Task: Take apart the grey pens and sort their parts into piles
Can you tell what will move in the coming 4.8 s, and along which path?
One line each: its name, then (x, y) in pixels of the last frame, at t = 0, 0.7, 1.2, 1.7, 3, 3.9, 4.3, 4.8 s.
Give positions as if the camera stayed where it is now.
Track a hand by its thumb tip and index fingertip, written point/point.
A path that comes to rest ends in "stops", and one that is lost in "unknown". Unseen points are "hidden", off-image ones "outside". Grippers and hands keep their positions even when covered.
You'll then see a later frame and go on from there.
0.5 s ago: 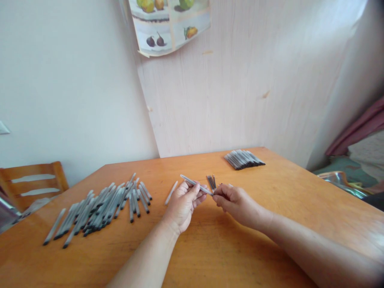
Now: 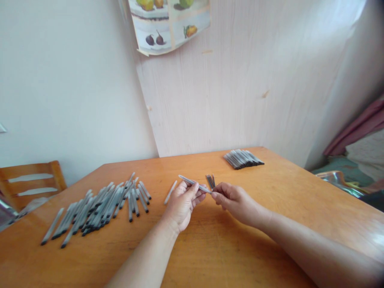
grey pen barrel: (194, 185) (192, 184) (184, 183) (188, 185) (163, 178) (162, 178) (161, 179) hidden
black pen tip: (212, 193) (213, 195) (229, 181) (227, 186) hidden hidden hidden hidden
thin ink refill: hidden hidden (200, 188) (203, 190) (216, 183) stops
left hand: (199, 184)/(196, 186) (196, 183)/(194, 186) (188, 182)/(188, 184) (192, 183)/(190, 185) (169, 176)/(169, 179) (168, 177)/(165, 179) (165, 179)/(164, 181) (167, 189)/(167, 191)
right hand: (214, 196)/(216, 200) (216, 199)/(216, 199) (231, 184)/(232, 186) (229, 187)/(230, 189) (223, 188)/(228, 194) (218, 192)/(224, 196) (219, 191)/(225, 195) (221, 189)/(227, 196)

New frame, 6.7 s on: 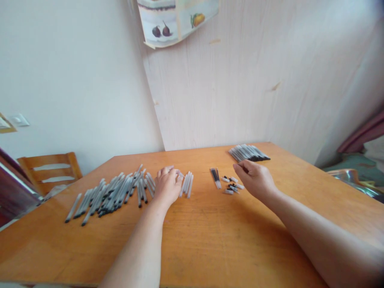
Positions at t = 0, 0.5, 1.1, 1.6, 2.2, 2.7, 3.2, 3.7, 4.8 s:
grey pen barrel: hidden hidden hidden hidden hidden (157, 176) (224, 161) (228, 183) (224, 181)
translucent pen cap: hidden hidden hidden hidden hidden (159, 171) (230, 150) (221, 164) (215, 169)
left hand: (181, 178)/(180, 174) (224, 198)/(226, 190) (206, 192)/(209, 188) (147, 190)/(148, 188) (158, 181)/(151, 181) (157, 178)/(151, 180) (222, 172)/(220, 177) (217, 168)/(225, 169) (213, 164)/(214, 166)
right hand: (236, 166)/(240, 175) (241, 163)/(243, 171) (239, 163)/(242, 171) (239, 162)/(242, 171) (239, 163)/(241, 171) (239, 163)/(242, 172) (233, 164)/(227, 170) (226, 174)/(226, 186) (222, 175)/(221, 187)

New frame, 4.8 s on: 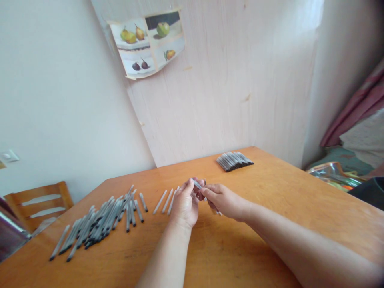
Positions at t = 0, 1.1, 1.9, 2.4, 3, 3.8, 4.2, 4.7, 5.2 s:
grey pen barrel: (205, 194) (219, 174) (207, 185) (191, 184) (188, 183) stops
translucent pen cap: (196, 184) (209, 207) (212, 204) stops
left hand: (194, 179)/(196, 181) (208, 199)/(210, 199) (202, 184)/(208, 184) (184, 179)/(185, 180) (194, 182)/(196, 183) stops
right hand: (202, 189)/(203, 201) (217, 174)/(217, 181) (209, 184)/(209, 197) (208, 188)/(207, 197) (207, 187)/(207, 198) (205, 188)/(208, 197) (206, 186)/(208, 196) (204, 190)/(209, 193) (205, 188)/(208, 197)

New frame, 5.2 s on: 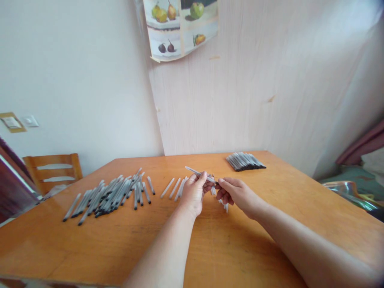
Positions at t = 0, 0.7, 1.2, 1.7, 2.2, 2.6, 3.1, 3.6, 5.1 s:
grey pen barrel: (200, 174) (198, 176) (193, 177) (195, 178) (199, 177) (181, 174) (180, 175) (187, 175) (202, 180)
black pen tip: (217, 183) (215, 184) (227, 182) (229, 186) hidden hidden hidden hidden hidden
thin ink refill: hidden hidden hidden (209, 186) (215, 187) (207, 180) (216, 177) (218, 181) (216, 183)
left hand: (207, 173)/(207, 177) (203, 172)/(203, 177) (198, 173)/(199, 179) (201, 174)/(201, 180) (206, 175)/(205, 179) (188, 171)/(188, 174) (186, 173)/(187, 175) (194, 173)/(193, 177) (205, 187)/(203, 188)
right hand: (218, 181)/(219, 190) (217, 186)/(220, 189) (227, 185)/(228, 187) (230, 186)/(231, 188) (221, 189)/(221, 193) (225, 187)/(227, 192) (228, 184)/(230, 188) (227, 185)/(229, 189) (226, 182)/(227, 187)

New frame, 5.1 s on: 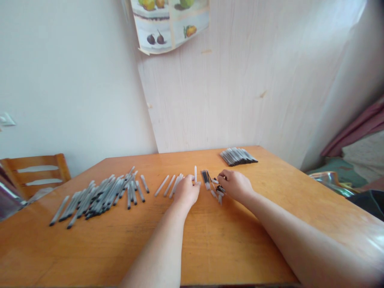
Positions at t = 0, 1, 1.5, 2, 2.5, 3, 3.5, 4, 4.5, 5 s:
grey pen barrel: (196, 176) (194, 180) (193, 181) stops
left hand: (199, 183)/(197, 184) (197, 186)/(196, 184) (192, 183)/(194, 184) (180, 177)/(180, 176) (171, 172)/(172, 170) (176, 174)/(176, 174) (176, 177)/(175, 178) (183, 183)/(171, 179) (175, 185)/(169, 181) (193, 184)/(194, 181)
right hand: (219, 177)/(220, 182) (210, 196)/(212, 181) (217, 192)/(218, 184) (212, 194)/(212, 188) (211, 193)/(211, 188) (210, 188)/(212, 184) (219, 175)/(220, 175) (221, 174)/(222, 174) stops

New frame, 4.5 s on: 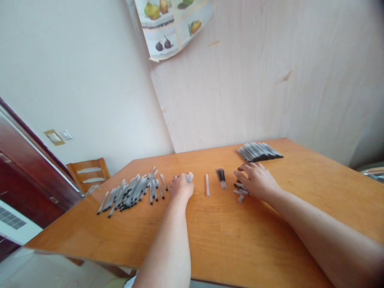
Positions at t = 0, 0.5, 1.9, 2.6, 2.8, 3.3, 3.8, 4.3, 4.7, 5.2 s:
grey pen barrel: (208, 185) (209, 182) (194, 179) (193, 183) stops
grey capped pen: (164, 182) (164, 182) (164, 182) hidden hidden hidden (173, 163) (229, 171) (229, 174) (230, 175)
left hand: (191, 183)/(186, 179) (208, 182)/(210, 179) (195, 182)/(191, 177) (173, 177)/(170, 175) (166, 180)/(164, 178) (166, 183)/(166, 181) (171, 170)/(171, 164) (224, 180)/(227, 175) (229, 179)/(231, 182) (231, 177)/(232, 185)
right hand: (237, 172)/(238, 173) (238, 171)/(239, 171) (239, 170)/(240, 171) (239, 170)/(240, 169) (239, 170)/(240, 169) (240, 169)/(239, 168) (238, 167)/(237, 164) (239, 159)/(234, 165) (234, 163)/(233, 173) (236, 160)/(234, 170)

